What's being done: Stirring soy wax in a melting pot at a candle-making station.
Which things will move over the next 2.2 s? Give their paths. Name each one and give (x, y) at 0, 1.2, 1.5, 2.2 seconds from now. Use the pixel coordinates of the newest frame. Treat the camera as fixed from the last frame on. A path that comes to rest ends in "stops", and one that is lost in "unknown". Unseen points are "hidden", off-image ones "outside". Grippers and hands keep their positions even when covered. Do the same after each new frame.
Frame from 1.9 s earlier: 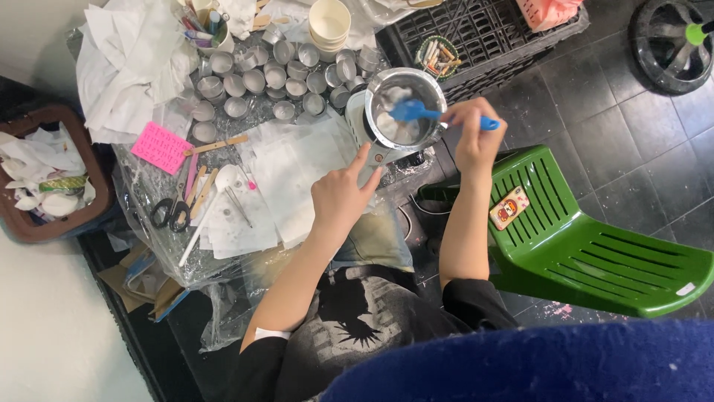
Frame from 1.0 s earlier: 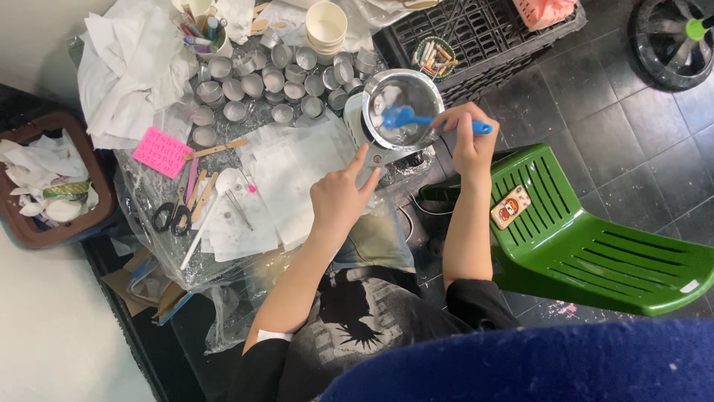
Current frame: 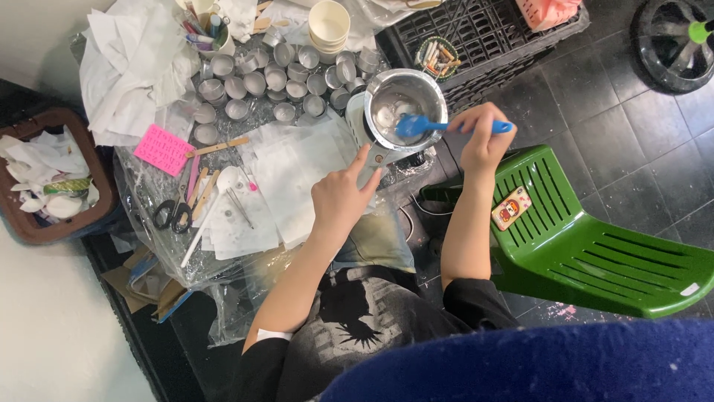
blue silicone spatula: (448, 126) (448, 124) (448, 121) (434, 122)

